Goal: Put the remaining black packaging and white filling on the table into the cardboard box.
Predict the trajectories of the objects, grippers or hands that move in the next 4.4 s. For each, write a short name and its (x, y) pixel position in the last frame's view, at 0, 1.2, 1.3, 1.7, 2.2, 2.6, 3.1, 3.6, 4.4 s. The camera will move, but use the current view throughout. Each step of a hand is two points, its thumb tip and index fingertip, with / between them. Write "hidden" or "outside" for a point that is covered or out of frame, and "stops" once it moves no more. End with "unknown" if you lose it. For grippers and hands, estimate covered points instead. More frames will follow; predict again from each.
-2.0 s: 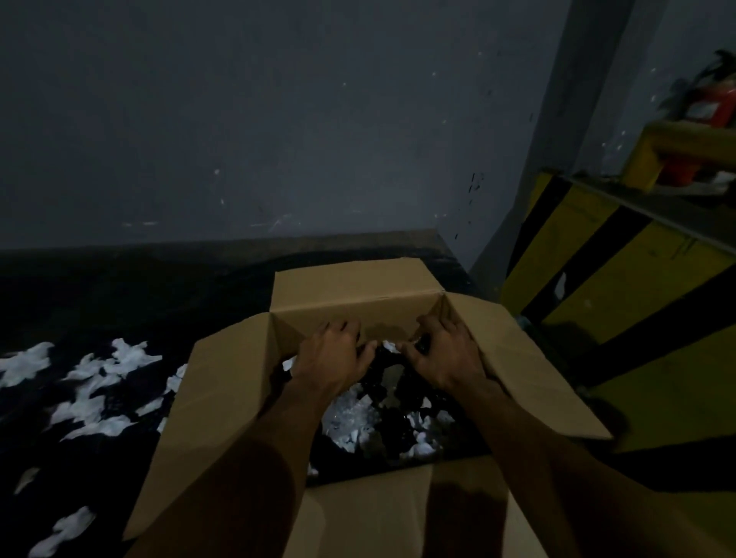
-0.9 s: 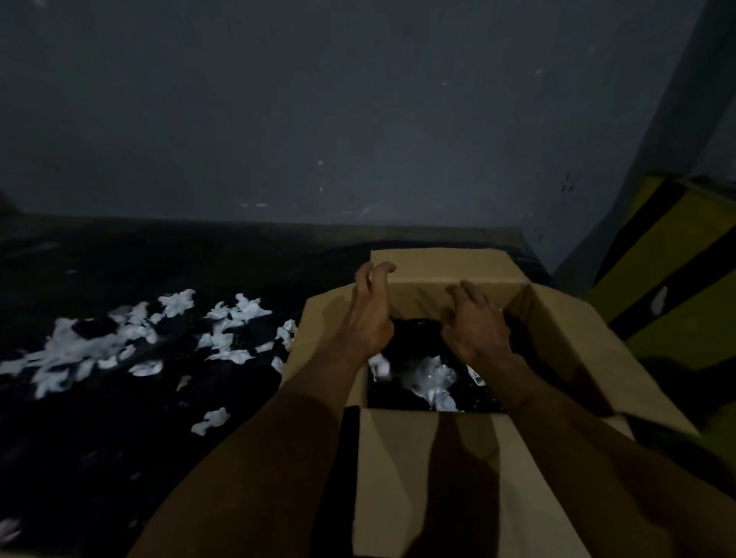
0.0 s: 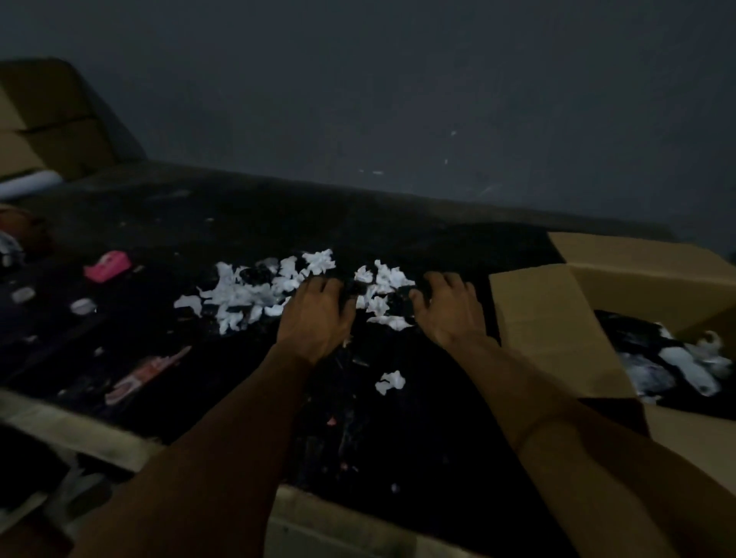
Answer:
large black bubble wrap with white paper: hidden (342, 272) (342, 272) (339, 284) (336, 286) (331, 285) (332, 290) (332, 286) (331, 210)
crumpled black packaging with paper scraps: hidden (419, 283) (419, 283) (413, 288) (417, 295) (413, 302) (414, 306) (415, 307) (439, 239)
left hand: (350, 298)/(336, 290) (384, 294)/(385, 279) (386, 301)/(386, 284) (383, 305)/(380, 300) (382, 304)/(380, 294) (389, 315)/(380, 296) (376, 304)/(382, 301) (372, 297)/(380, 291) (402, 226)/(392, 220)
right hand: (414, 290)/(428, 275) (399, 300)/(409, 287) (399, 304)/(409, 291) (400, 310)/(410, 304) (402, 311)/(412, 303) (401, 308)/(410, 307) (409, 305)/(411, 304) (411, 307)/(413, 301) (422, 239)/(436, 236)

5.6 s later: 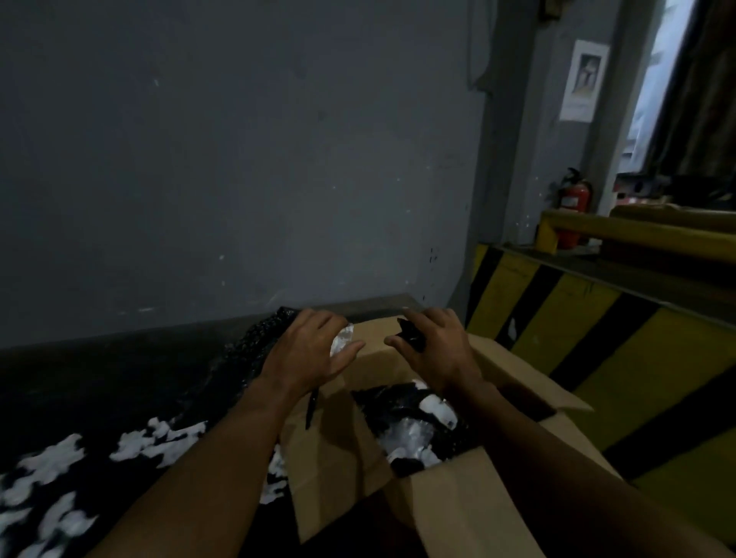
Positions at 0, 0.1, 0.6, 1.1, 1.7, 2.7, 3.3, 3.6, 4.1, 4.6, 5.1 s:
large black bubble wrap with white paper: (247, 357) (283, 347) (369, 360) (350, 417) (357, 398) stops
crumpled black packaging with paper scraps: (411, 334) (433, 325) (481, 320) (452, 376) (449, 405) hidden hidden hidden hidden hidden hidden
left hand: (358, 339)/(341, 329) (385, 328)/(367, 318) (448, 325)/(426, 323) (432, 376)/(414, 382) (418, 370)/(410, 358) (243, 451)/(224, 444) outside outside outside outside outside/(25, 553)
right hand: (388, 340)/(404, 314) (411, 332)/(423, 308) (466, 325)/(470, 308) (443, 378)/(449, 372) (443, 368)/(439, 358) (306, 405)/(303, 392) outside outside (109, 543)/(129, 526) outside (77, 530)/(80, 520)

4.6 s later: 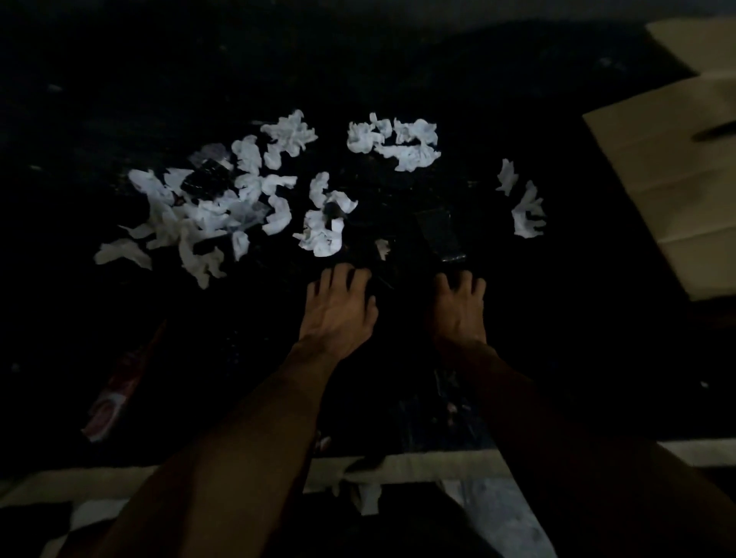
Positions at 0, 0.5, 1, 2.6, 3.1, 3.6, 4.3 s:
large bunch of white paper filling: (398, 142) (398, 142) (398, 142) (398, 142) (411, 146) (409, 177) (407, 27)
small wad of white paper filling: (523, 204) (523, 204) (523, 204) (505, 178) (495, 197) (491, 204) (550, 54)
left hand: (368, 304)/(361, 280) (338, 241)/(324, 218) (311, 227)/(307, 228) (454, 159)/(476, 137) (441, 160)/(427, 158) (440, 179)/(437, 170) (481, 19)/(458, 8)
right hand: (434, 300)/(439, 284) (374, 213)/(370, 203) (327, 199)/(307, 175) (502, 175)/(507, 165) (488, 185)/(499, 189) (483, 195)/(489, 198) (518, 37)/outside

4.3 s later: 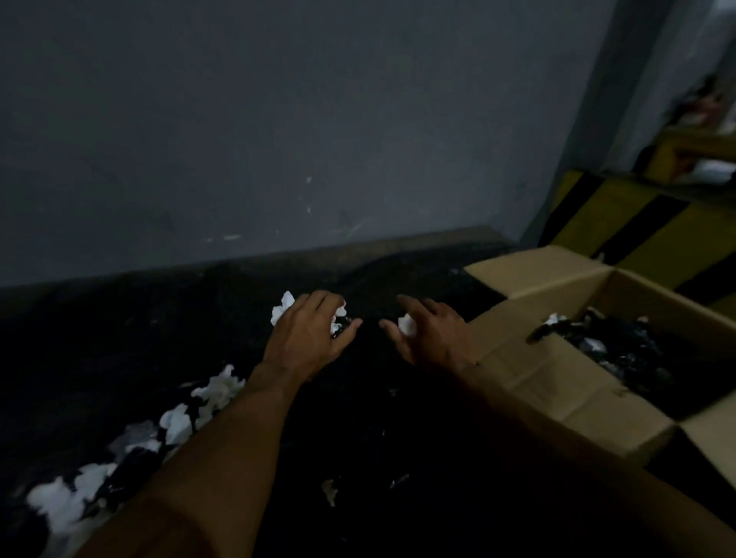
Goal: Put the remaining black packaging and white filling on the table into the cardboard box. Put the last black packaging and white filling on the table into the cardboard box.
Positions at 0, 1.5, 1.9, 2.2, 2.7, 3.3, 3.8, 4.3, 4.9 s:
large bunch of white paper filling: (308, 314) (552, 268) (532, 276) (525, 313) (546, 386) (546, 386) hidden hidden hidden
small wad of white paper filling: (407, 326) (700, 275) (684, 268) (674, 291) hidden hidden hidden hidden hidden
left hand: (356, 320)/(340, 310) (661, 269)/(634, 260) (652, 272)/(629, 264) (669, 304)/(634, 297) (668, 311)/(642, 312) (655, 323)/(608, 318) (551, 525)/(483, 509) outside outside
right hand: (383, 323)/(398, 295) (685, 268)/(694, 266) (671, 264)/(671, 260) (664, 290)/(662, 286) (681, 302)/(659, 295) (655, 299)/(631, 290) (558, 439)/(522, 408) outside outside/(184, 552)

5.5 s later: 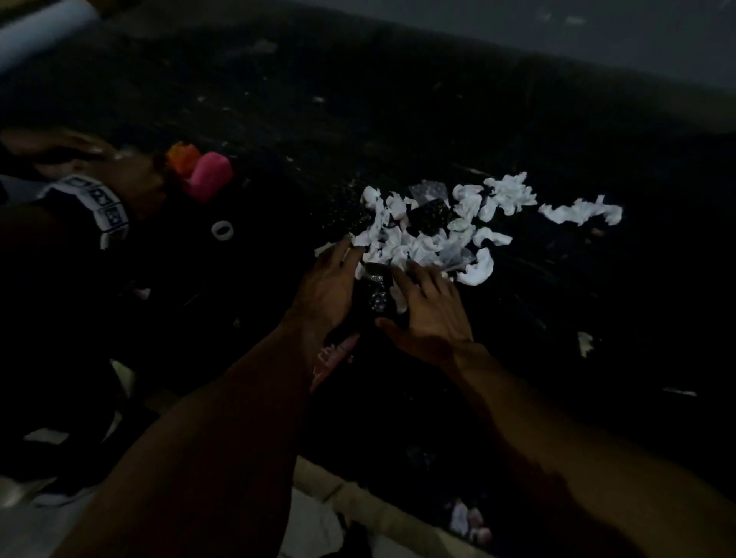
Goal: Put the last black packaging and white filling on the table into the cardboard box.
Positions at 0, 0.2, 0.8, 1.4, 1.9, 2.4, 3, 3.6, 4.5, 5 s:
crumpled white paper handful: (389, 247) (389, 247) (419, 257) (412, 260) (404, 267) (396, 317) (382, 320) (346, 267) (385, 294) (519, 231)
white paper and dark bubble wrap handful: (443, 255) (443, 255) (472, 272) (460, 282) (473, 286) (431, 328) (440, 325) (409, 263) (473, 304) (657, 257)
left hand: (346, 282)/(359, 244) (346, 288)/(364, 244) (419, 270)/(418, 236) (401, 255)/(403, 249) (393, 257)/(394, 266) (400, 315)/(389, 307) (386, 316)/(379, 307) (353, 273)/(343, 266) (403, 293)/(390, 284) (561, 237)/(531, 216)
right hand: (379, 321)/(394, 264) (384, 325)/(396, 289) (460, 272)/(465, 258) (452, 272)/(456, 260) (481, 274)/(470, 275) (432, 322)/(444, 319) (439, 327)/(434, 315) (406, 269)/(408, 246) (458, 295)/(470, 284) (653, 254)/(677, 246)

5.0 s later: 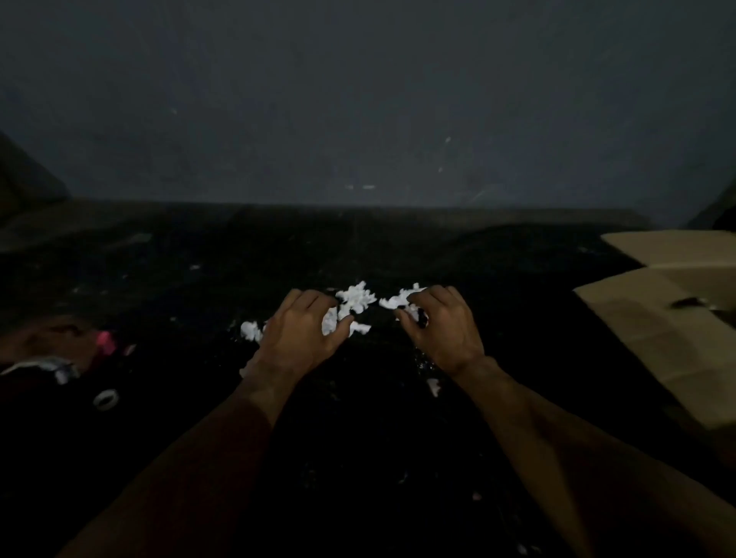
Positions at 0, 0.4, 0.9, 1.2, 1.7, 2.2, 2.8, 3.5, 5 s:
crumpled white paper handful: (330, 321) (423, 298) (721, 289) outside outside outside outside (710, 326) (710, 326)
white paper and dark bubble wrap handful: (414, 313) (539, 300) outside outside outside outside outside outside hidden
left hand: (347, 317)/(332, 310) (449, 295)/(426, 281) outside/(727, 277) outside outside outside outside outside/(721, 285) (728, 334)/(683, 326)
right hand: (401, 312)/(412, 304) (519, 297)/(540, 279) outside outside outside outside outside outside outside/(712, 285)

